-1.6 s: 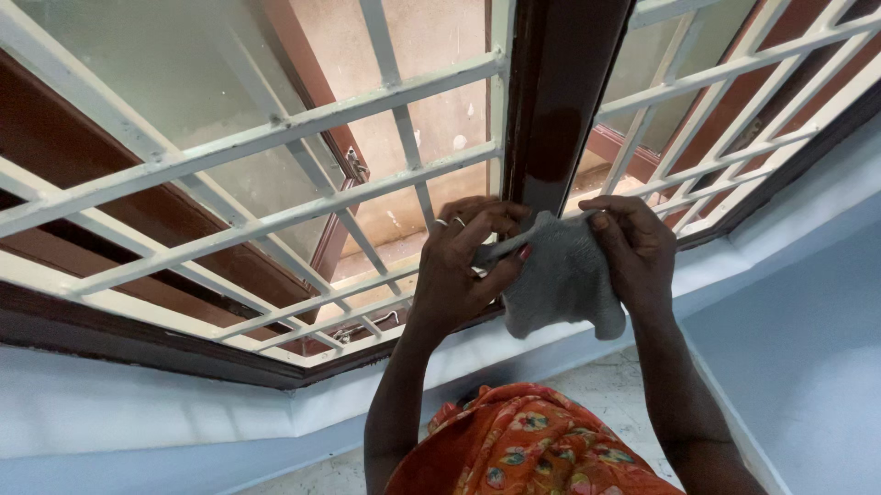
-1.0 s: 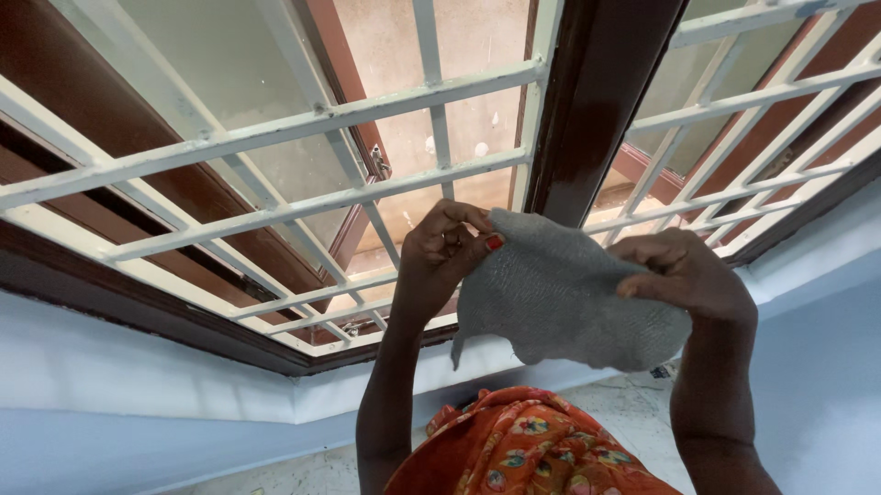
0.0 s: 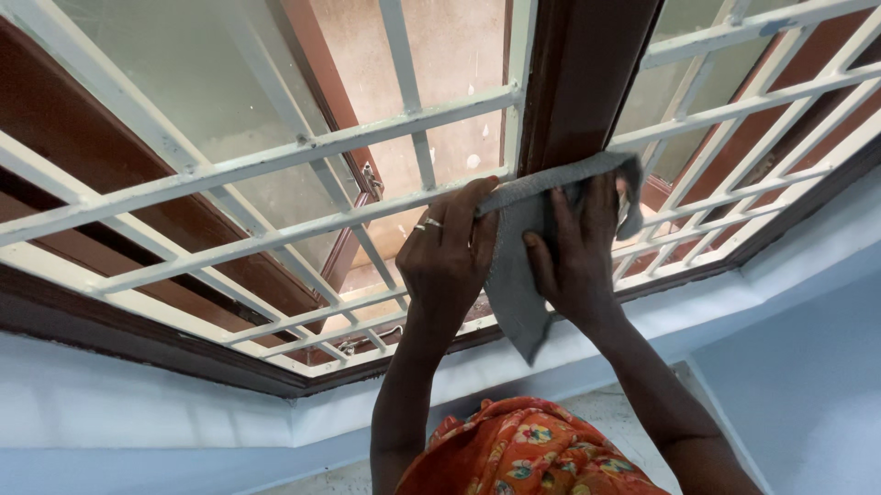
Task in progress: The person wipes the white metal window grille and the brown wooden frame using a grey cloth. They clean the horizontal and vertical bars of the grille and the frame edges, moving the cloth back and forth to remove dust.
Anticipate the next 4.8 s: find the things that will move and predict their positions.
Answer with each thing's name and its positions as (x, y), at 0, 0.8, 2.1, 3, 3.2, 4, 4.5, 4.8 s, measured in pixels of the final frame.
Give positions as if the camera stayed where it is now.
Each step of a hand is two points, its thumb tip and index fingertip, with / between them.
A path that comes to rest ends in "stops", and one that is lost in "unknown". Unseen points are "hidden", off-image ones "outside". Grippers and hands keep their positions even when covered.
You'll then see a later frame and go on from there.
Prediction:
grey cleaning cloth: (548, 228) (537, 195) (591, 112) (540, 242) (547, 212) (541, 241) (537, 254) (539, 209)
left hand: (494, 206)/(488, 179) (552, 280)/(529, 233) (493, 276)/(491, 246) (558, 299)/(530, 252) (568, 281)/(535, 217) (560, 299)/(524, 245) (558, 313)/(522, 261) (564, 282)/(526, 217)
right hand: (533, 237)/(562, 187) (518, 210)/(549, 166) (520, 153)/(570, 90) (502, 247)/(537, 203) (512, 216)/(557, 171) (503, 257)/(517, 219) unknown

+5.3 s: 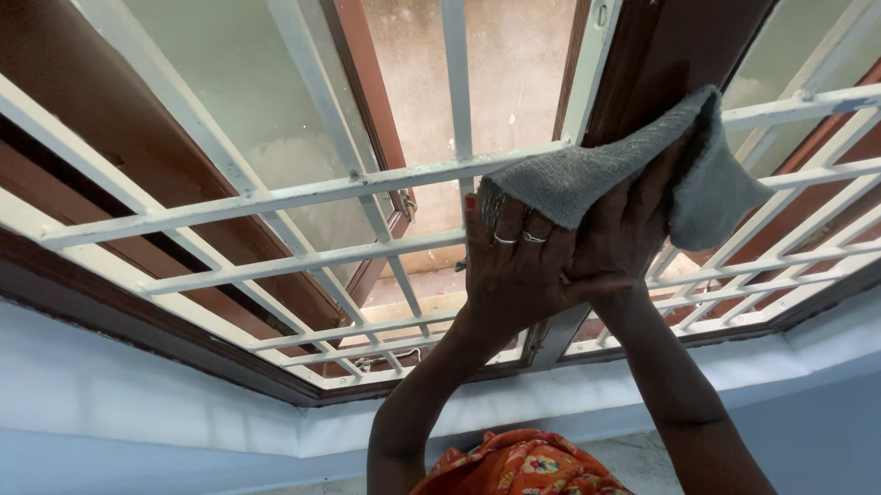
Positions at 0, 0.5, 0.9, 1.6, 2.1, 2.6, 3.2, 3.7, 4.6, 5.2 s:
grey cleaning cloth: (622, 168) (570, 170) (507, 185) (410, 201) (485, 197) (498, 253) (490, 232) (491, 226) (438, 230) (421, 234)
left hand: (620, 292)/(574, 200) (570, 295)/(503, 203) (517, 294)/(441, 202) (432, 303)/(333, 212) (495, 306)/(429, 213) (514, 330)/(468, 262) (518, 333)/(462, 253) (463, 257)/(437, 234) (426, 262)/(407, 234) (416, 270)/(388, 240)
right hand: (566, 192)/(625, 140) (499, 225)/(524, 169) (449, 240)/(449, 185) (395, 251)/(369, 214) (441, 230)/(446, 183) (457, 272)/(462, 233) (470, 264)/(483, 219) (490, 239)/(485, 215) (435, 265)/(443, 228) (421, 273)/(432, 230)

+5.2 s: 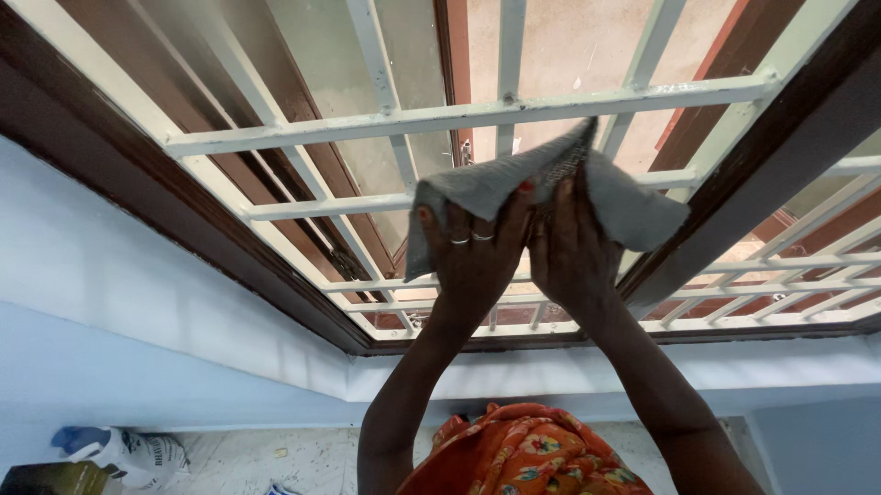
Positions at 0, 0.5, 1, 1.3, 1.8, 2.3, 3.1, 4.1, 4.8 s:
grey cleaning cloth: (551, 186) (624, 189) (695, 194) (686, 223) (691, 222) (667, 244) (665, 245) (596, 278) (544, 280)
left hand: (535, 223)/(520, 187) (607, 238)/(625, 203) (685, 253)/(695, 207) (677, 269)/(689, 233) (731, 313)/(717, 235) (711, 318)/(694, 258) (711, 318)/(683, 253) (606, 325)/(595, 291) (514, 297)/(503, 278)
right hand: (540, 227)/(566, 182) (619, 222)/(676, 188) (677, 230)/(777, 207) (665, 252)/(752, 229) (703, 249)/(773, 217) (687, 274)/(750, 253) (661, 273)/(727, 254) (577, 316)/(605, 280) (539, 302)/(529, 279)

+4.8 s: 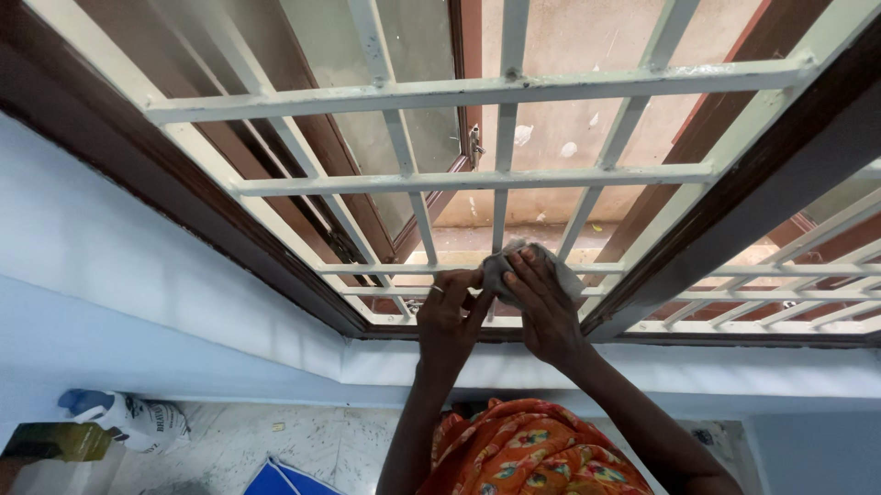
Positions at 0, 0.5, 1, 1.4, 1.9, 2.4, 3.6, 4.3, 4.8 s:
grey cleaning cloth: (526, 274) (465, 276) (475, 276) (483, 278) (474, 274) (435, 280) (345, 272) (314, 246) (358, 264)
left hand: (494, 290)/(482, 270) (412, 266)/(398, 245) (437, 296)/(438, 284) (468, 303)/(461, 284) (484, 304)/(476, 272) (433, 315)/(433, 284) (362, 301)/(341, 266) (351, 276)/(323, 238) (376, 310)/(360, 281)
right hand: (522, 296)/(511, 272) (499, 293)/(487, 270) (491, 306)/(491, 269) (501, 307)/(498, 271) (490, 322)/(488, 280) (442, 321)/(444, 287) (365, 316)/(356, 265) (347, 293)/(329, 235) (370, 320)/(365, 285)

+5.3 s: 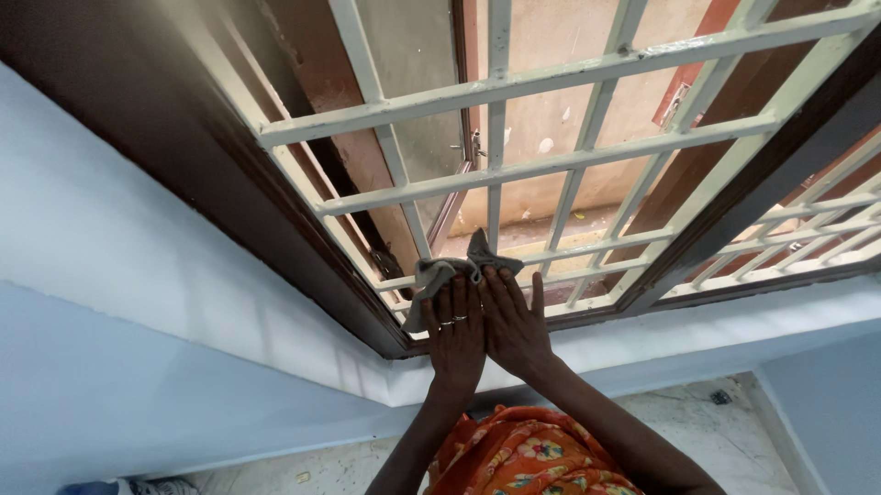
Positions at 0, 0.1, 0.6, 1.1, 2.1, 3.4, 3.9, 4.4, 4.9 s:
grey cleaning cloth: (458, 272) (466, 275) (538, 263) (605, 254) (488, 282) (478, 315) (578, 294) (617, 284) (546, 299)
left hand: (476, 311)/(472, 282) (489, 313)/(487, 283) (553, 299)/(559, 270) (614, 297)/(628, 263) (492, 323)/(481, 300) (508, 347)/(487, 324) (590, 327)/(581, 308) (617, 322)/(618, 295) (542, 333)/(539, 314)
right hand: (486, 315)/(483, 280) (498, 313)/(498, 280) (557, 300)/(570, 267) (611, 295)/(638, 255) (498, 324)/(497, 292) (514, 340)/(499, 316) (597, 318)/(598, 294) (622, 315)/(632, 285) (548, 329)/(548, 303)

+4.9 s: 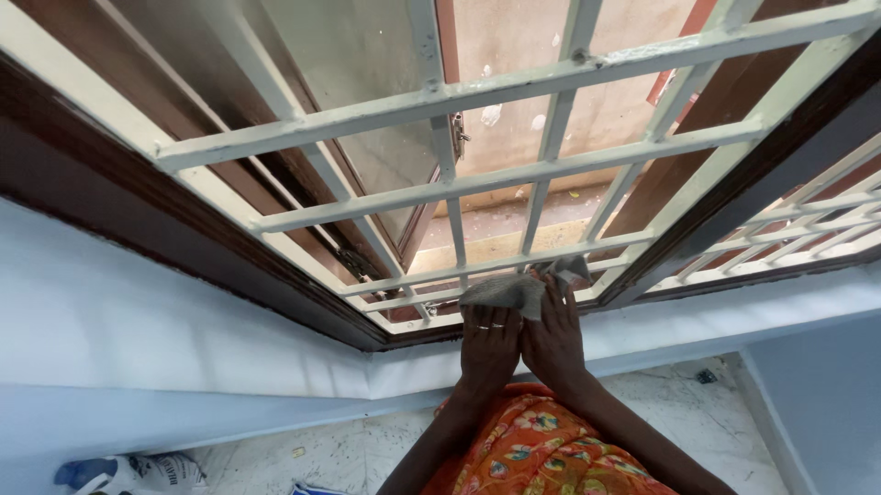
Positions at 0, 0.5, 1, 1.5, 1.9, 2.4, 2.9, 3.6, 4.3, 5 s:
grey cleaning cloth: (522, 289) (446, 305) (394, 336) (427, 328) (459, 329) (552, 303) (768, 216) (815, 179) (784, 151) (721, 184)
left hand: (518, 322)/(514, 303) (462, 338)/(453, 317) (417, 364)/(400, 339) (446, 363)/(434, 334) (486, 361)/(471, 331) (564, 350)/(559, 317) (768, 254)/(782, 213) (819, 211)/(859, 168) (726, 222)/(759, 190) (754, 262)/(746, 196)
right hand: (523, 319)/(522, 293) (469, 326)/(468, 300) (416, 359)/(403, 334) (456, 349)/(432, 323) (493, 343)/(472, 320) (586, 340)/(572, 315) (783, 256)/(814, 211) (812, 232)/(846, 208) (712, 196)/(784, 162) (679, 203)/(771, 169)

